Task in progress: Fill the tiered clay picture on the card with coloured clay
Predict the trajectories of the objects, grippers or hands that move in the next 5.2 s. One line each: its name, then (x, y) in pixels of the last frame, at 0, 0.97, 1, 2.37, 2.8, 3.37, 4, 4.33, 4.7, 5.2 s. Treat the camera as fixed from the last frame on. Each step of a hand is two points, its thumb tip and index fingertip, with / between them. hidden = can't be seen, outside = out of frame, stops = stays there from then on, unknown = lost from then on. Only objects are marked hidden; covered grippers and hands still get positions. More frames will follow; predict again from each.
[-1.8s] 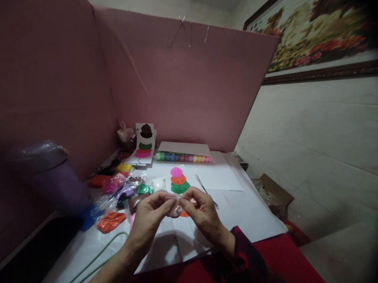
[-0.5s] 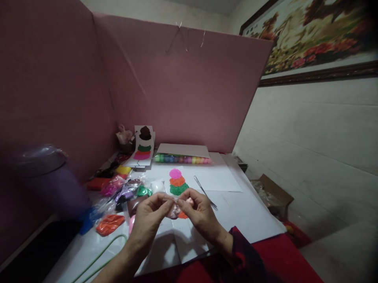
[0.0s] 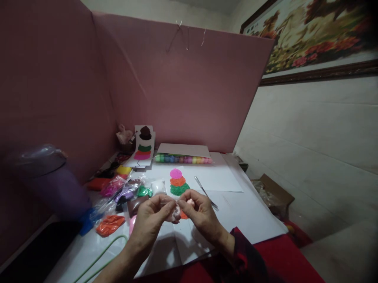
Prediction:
small bag of pale pink clay: (175, 212) (174, 212) (174, 212) (175, 211) (175, 213) (173, 210) (160, 195) (154, 177) (141, 169) (143, 173)
small piece of pale pink clay: (190, 202) hidden hidden hidden (191, 204) (194, 202) (191, 199) (189, 197) stops
left hand: (176, 201)/(175, 207) (176, 201)/(173, 205) (177, 202)/(174, 205) (176, 202)/(177, 206) (179, 202)/(177, 207) (176, 201)/(176, 204) (161, 185)/(160, 184) (158, 168)/(155, 172) (143, 160)/(142, 164) (143, 165)/(141, 163)
right hand: (179, 203)/(182, 208) (179, 202)/(181, 206) (179, 203)/(181, 207) (181, 201)/(184, 207) (179, 202)/(183, 209) (182, 201)/(186, 209) (195, 184)/(194, 186) (190, 183)/(185, 184) (186, 197)/(182, 191) (184, 198)/(181, 194)

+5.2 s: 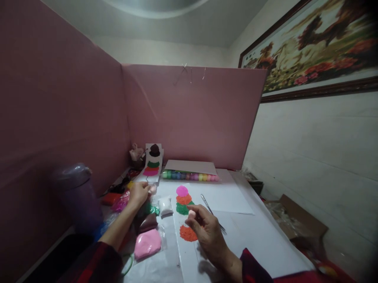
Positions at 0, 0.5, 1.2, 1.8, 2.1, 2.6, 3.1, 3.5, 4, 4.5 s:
small bag of pale pink clay: (152, 189) (161, 192) stops
small piece of pale pink clay: (191, 214) (185, 220) (185, 218) (185, 214) (180, 208) (191, 215) (187, 215) (185, 212) (188, 214) (182, 211)
left hand: (152, 180)/(151, 179) (193, 221)/(188, 223) (186, 219)/(187, 218) (182, 218)/(187, 211) (179, 209)/(181, 204) (188, 223)/(192, 221) (184, 220)/(189, 216) (182, 217)/(186, 212) (182, 219)/(189, 216) (178, 215)/(183, 209)
right hand: (189, 216)/(187, 212) (186, 225)/(187, 224) (192, 224)/(185, 226) (192, 221)/(186, 226) (195, 212)/(189, 212) (192, 216)/(194, 206) (192, 213)/(197, 206) (191, 216)/(196, 206) (191, 214)/(196, 206) (190, 216)/(191, 209)

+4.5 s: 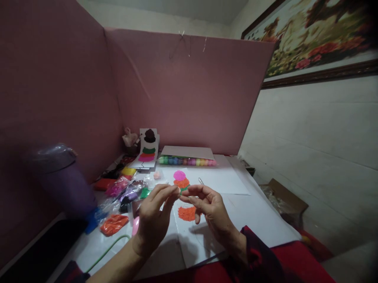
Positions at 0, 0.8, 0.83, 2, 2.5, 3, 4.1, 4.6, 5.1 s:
small piece of pale pink clay: (180, 192) (181, 193) (182, 194) (186, 197) (183, 196) (185, 192) (186, 194) (184, 197) (184, 199)
left hand: (176, 196)/(181, 190) (181, 190)/(181, 189) (182, 191)/(182, 191) (184, 194)/(181, 197) (187, 197)/(186, 199) (181, 192)/(180, 192) (183, 194)/(182, 191) (182, 192)/(181, 200) (184, 195)/(184, 201)
right hand: (189, 197)/(189, 190) (188, 202)/(185, 187) (187, 204)/(185, 189) (190, 196)/(190, 198) (187, 202)/(184, 194) (191, 191)/(193, 195) (190, 193)/(189, 193) (188, 196)/(188, 199) (186, 201)/(182, 196)

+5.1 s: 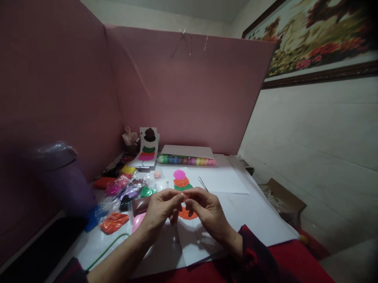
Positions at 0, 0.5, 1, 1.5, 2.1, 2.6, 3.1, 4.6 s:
purple tumbler: (69, 187) (69, 187) (69, 187) (69, 187) (69, 187) (69, 187) (69, 187) (69, 199)
purple tumbler lid: (54, 154) (54, 154) (54, 154) (54, 154) (54, 154) (54, 154) (54, 154) (39, 154)
left hand: (185, 194)/(184, 200) (187, 197)/(186, 200) (187, 196)/(187, 192) (186, 195)/(185, 200) (186, 195)/(186, 197) (185, 192)/(187, 201) (88, 152)/(35, 135) (80, 156)/(10, 146)
right hand: (186, 199)/(183, 195) (187, 203)/(184, 201) (190, 194)/(186, 193) (186, 198)/(190, 202) (184, 206)/(183, 198) (187, 198)/(186, 198) (188, 195)/(187, 197) (189, 189)/(189, 191)

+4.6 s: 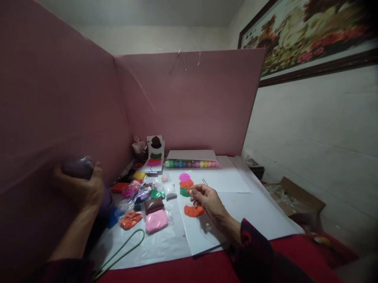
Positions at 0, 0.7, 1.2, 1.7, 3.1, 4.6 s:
purple tumbler: (102, 198) (93, 198) (95, 194) (92, 192) stops
purple tumbler lid: (79, 167) (74, 169) (78, 167) (81, 166) (136, 183) (139, 188)
card with tiered clay picture: (191, 204) (191, 204) (191, 204) (191, 204) (173, 200) (185, 195)
bag of bright pink clay: (157, 222) (157, 222) (157, 222) (157, 222) (157, 222) (185, 223)
left hand: (103, 166)/(59, 162) (95, 165)/(65, 162) (90, 169)/(79, 158) (89, 166)/(89, 152) (145, 185)/(137, 177) (182, 237)/(189, 231)
right hand: (191, 189)/(192, 191) (95, 196)/(107, 181) (90, 198)/(99, 180) unknown

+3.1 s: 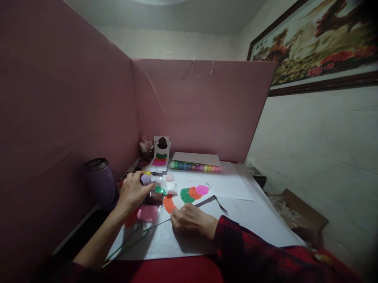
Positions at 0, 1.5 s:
card with tiered clay picture: (179, 200) (190, 197)
bag of bright pink clay: (148, 213) (191, 225)
left hand: (153, 182)/(145, 174) (186, 236)/(193, 231)
right hand: (179, 217)/(180, 223) (203, 207)/(201, 207)

